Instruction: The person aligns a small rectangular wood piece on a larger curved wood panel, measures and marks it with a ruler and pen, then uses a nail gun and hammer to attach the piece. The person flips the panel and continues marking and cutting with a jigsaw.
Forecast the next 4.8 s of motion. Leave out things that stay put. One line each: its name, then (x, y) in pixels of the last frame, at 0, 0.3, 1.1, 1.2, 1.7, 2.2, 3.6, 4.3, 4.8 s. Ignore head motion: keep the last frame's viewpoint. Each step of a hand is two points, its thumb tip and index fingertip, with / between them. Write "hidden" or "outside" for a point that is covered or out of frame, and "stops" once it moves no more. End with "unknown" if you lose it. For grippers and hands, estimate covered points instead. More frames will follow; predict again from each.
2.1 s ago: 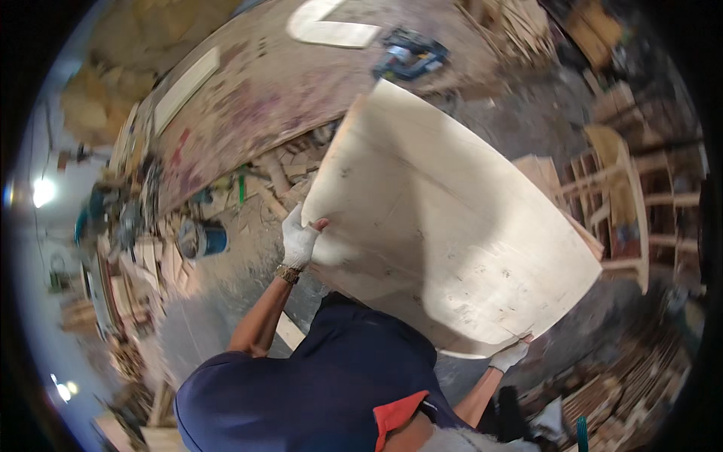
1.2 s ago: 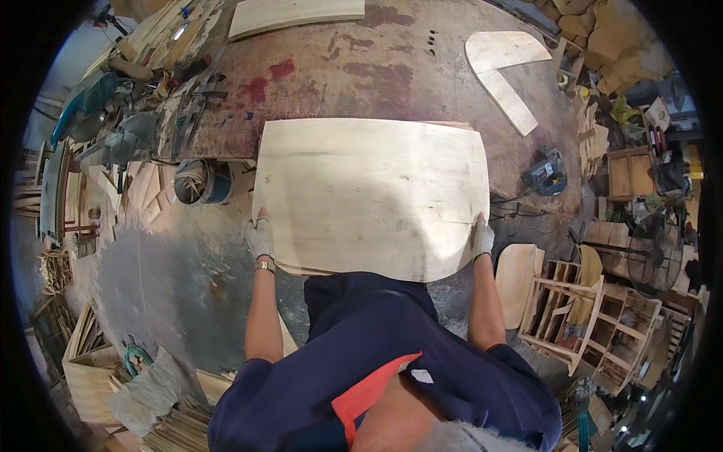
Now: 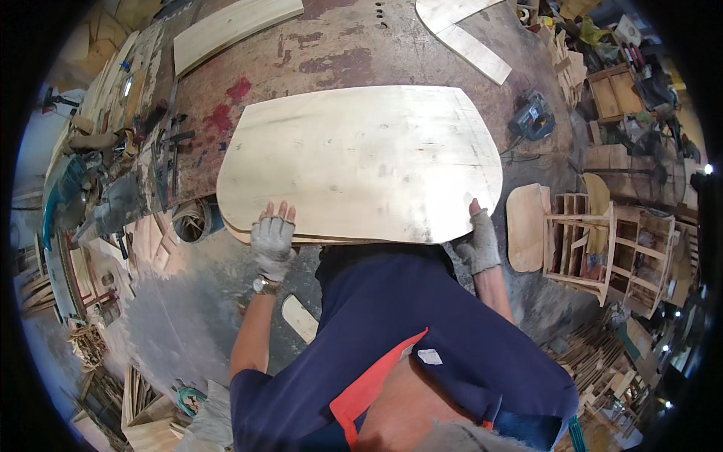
stack of rounded plywood panels: (361, 164) (380, 102) (383, 18) (377, 17) (376, 16) (358, 28) (357, 104) (375, 107) (375, 107)
L-shaped curved wood piece: (437, 16) (437, 16) (437, 16) (437, 16) (437, 16) (437, 16) (416, 2) (354, 49) outside
left hand: (292, 232)/(293, 203) (253, 147)/(243, 128) (225, 55)/(209, 31) (225, 57)/(211, 30) (233, 49)/(222, 20) (174, 95)/(146, 105) (302, 163)/(285, 166) (358, 103)/(362, 107) (325, 93)/(341, 92)
right hand: (476, 198)/(461, 194) (539, 116)/(489, 110) (496, 48)/(472, 37) (501, 51)/(474, 41) (514, 56)/(479, 39) (507, 69)/(474, 47) (474, 50)/(476, 53) (438, 128)/(446, 95) outside

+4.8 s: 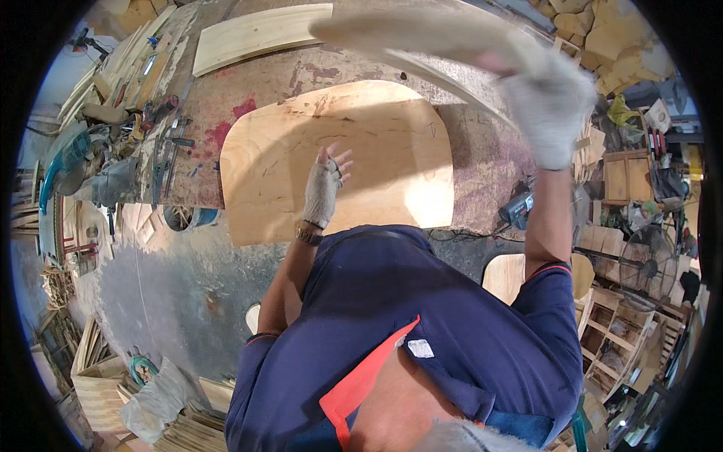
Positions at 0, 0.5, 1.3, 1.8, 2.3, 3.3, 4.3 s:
L-shaped curved wood piece: (463, 40) (325, 44) (386, 123) (393, 116) (393, 111) (397, 109) (401, 108)
left hand: (320, 148)/(339, 145) (279, 136)/(293, 129) (237, 243)/(215, 222) (221, 203)/(206, 189) (220, 176)/(209, 168) (221, 182)/(211, 167) (264, 163)/(243, 144)
right hand: (505, 74)/(507, 58) (696, 162)/(686, 140) (440, 240)/(465, 223) (432, 237)/(447, 226) (441, 219)/(445, 213) (447, 225)/(445, 221) (446, 228)/(448, 222)

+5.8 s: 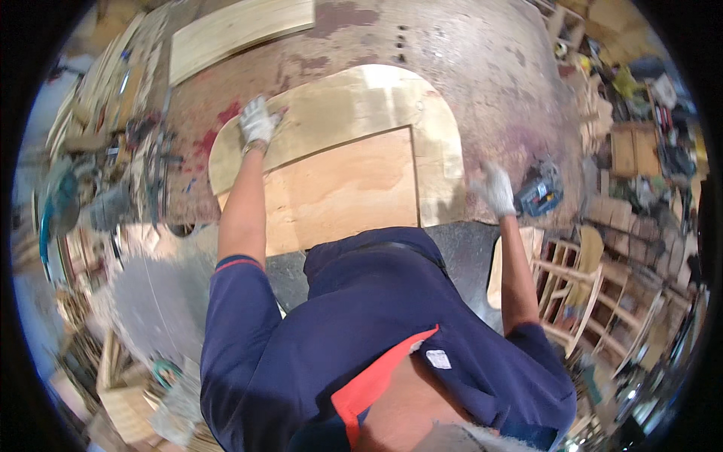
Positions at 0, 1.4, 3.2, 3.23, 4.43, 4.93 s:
L-shaped curved wood piece: (390, 96) (370, 120) (335, 124) (335, 124) (344, 124) (341, 129)
left hand: (287, 109)/(261, 95) (260, 120)/(238, 111) (224, 188)/(215, 192) (225, 189)/(217, 194) (255, 202)/(235, 174) (251, 207)/(232, 195)
right hand: (467, 177)/(477, 166) (436, 122)/(443, 115) (446, 84)/(450, 95) (447, 83)/(451, 95) (453, 77)/(456, 85) (449, 80)/(453, 93)

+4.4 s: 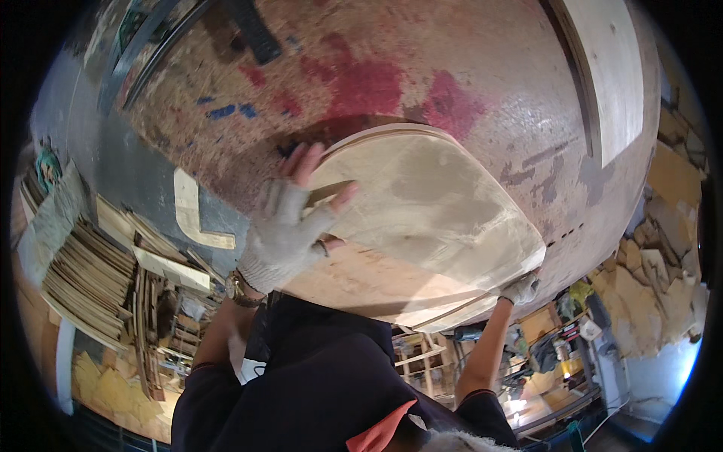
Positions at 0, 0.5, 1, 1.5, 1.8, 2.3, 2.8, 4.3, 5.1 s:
L-shaped curved wood piece: (474, 232) (466, 240) (463, 240) (469, 244) (473, 245) (476, 248) (466, 231) (505, 226) (518, 244)
long steel ruler: (133, 51) (133, 51) (133, 51) (133, 51) (133, 51) (133, 51) (133, 51) (133, 51) outside
left hand: (331, 245)/(346, 191) (314, 227)/(296, 172) (306, 210)/(283, 161) (299, 201)/(268, 153) (307, 212)/(274, 161) (284, 212)/(254, 162) (343, 212)/(294, 158) (497, 177)/(500, 144) (153, 6)/outside
right hand: (538, 268)/(532, 265) (535, 270)/(524, 275) (536, 270)/(525, 277) (535, 270)/(523, 279) (534, 271)/(521, 280) (530, 270)/(519, 277) (527, 257)/(517, 265) (536, 237)/(530, 243) (540, 244)/(538, 251)

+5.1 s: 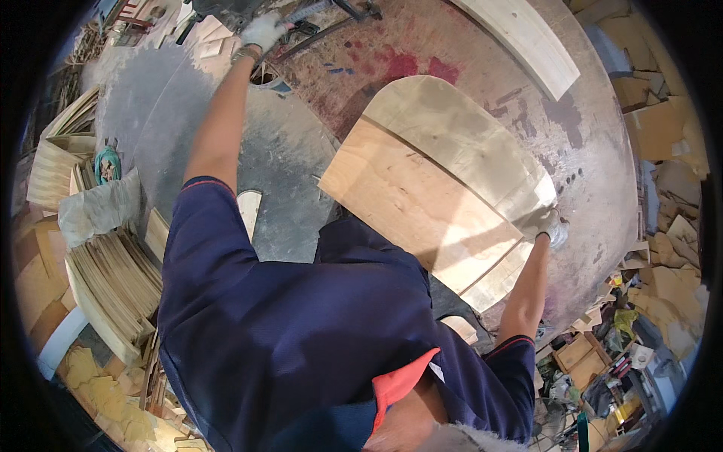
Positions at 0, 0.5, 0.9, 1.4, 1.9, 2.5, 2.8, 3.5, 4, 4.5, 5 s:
long steel ruler: (307, 11) (311, 6) (169, 63) (118, 231) (291, 270) (307, 229) (315, 196) (318, 202) (315, 210) (310, 215) (309, 217)
left hand: (294, 23)/(277, 18) (238, 40)/(215, 41) (92, 171)/(73, 166) (220, 309)/(213, 293) (228, 299)/(179, 300) (284, 227)/(270, 228) (294, 225)/(289, 237) (309, 223)/(310, 232) stops
right hand: (555, 205)/(559, 219) (518, 216)/(514, 219) (500, 252)/(497, 250) (256, 332)/(260, 282) (280, 265)/(285, 248) (368, 210)/(383, 194) (394, 139)/(403, 120) (405, 131)/(405, 112) stops

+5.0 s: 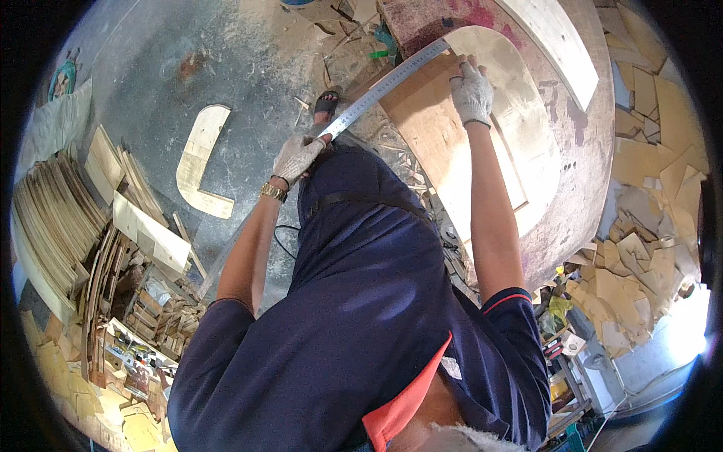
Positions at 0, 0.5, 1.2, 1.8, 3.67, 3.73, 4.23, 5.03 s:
L-shaped curved wood piece: (537, 158) (537, 158) (537, 158) (537, 158) (539, 192) (539, 191) (534, 185) (542, 175)
long steel ruler: (339, 124) (367, 9) outside stops
left hand: (330, 136)/(317, 154) (327, 42)/(310, 45) outside (500, 103)/(519, 84) (492, 80)/(517, 65) (491, 80)/(517, 65) (493, 96)/(516, 81) (481, 74)/(500, 70)
right hand: (458, 76)/(463, 59) (450, 74)/(455, 61) (440, 75)/(446, 60) (439, 48)/(445, 41) (452, 246)/(455, 248) (451, 247)/(453, 248) (479, 265)/(476, 266) (484, 249)/(476, 250)

